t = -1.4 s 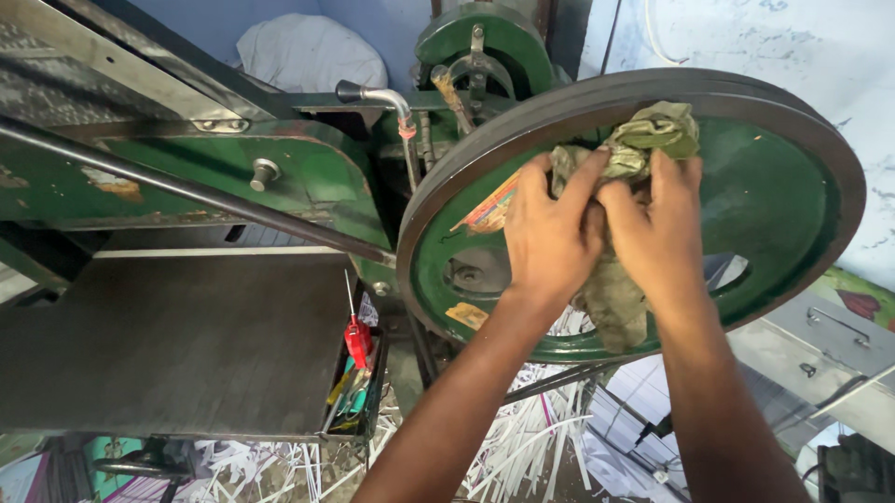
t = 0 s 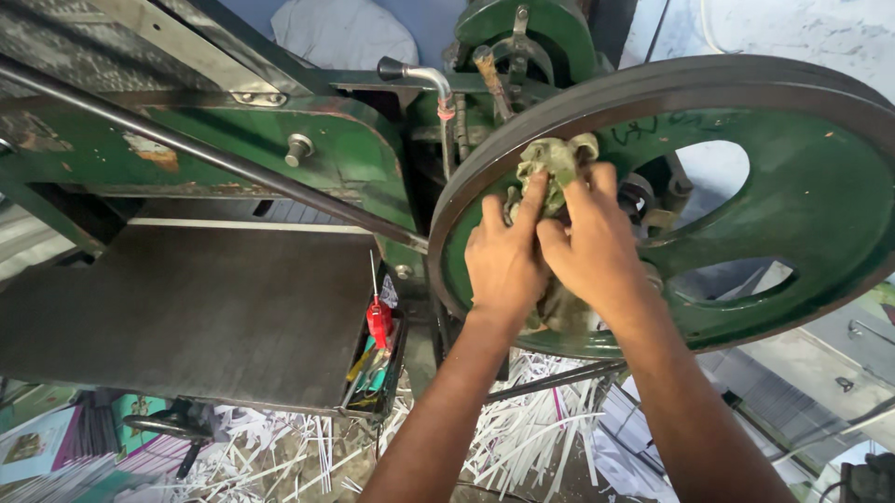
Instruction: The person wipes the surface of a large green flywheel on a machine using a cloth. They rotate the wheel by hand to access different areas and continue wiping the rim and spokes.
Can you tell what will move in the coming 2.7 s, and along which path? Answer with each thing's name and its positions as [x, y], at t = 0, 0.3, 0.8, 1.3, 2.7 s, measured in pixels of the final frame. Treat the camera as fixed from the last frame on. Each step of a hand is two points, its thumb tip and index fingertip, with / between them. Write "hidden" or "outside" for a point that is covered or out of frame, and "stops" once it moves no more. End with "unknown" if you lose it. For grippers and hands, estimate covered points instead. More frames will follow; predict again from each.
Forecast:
olive green cloth rag: [557, 189] [544, 196] [492, 233] [475, 261] [475, 297]
left hand: [545, 231]/[540, 174] [524, 242]/[516, 188] [483, 272]/[468, 232] [478, 294]/[457, 261] [489, 325]/[462, 294]
right hand: [548, 218]/[554, 167] [529, 231]/[545, 178] [490, 266]/[487, 203] [482, 288]/[468, 236] [490, 316]/[463, 276]

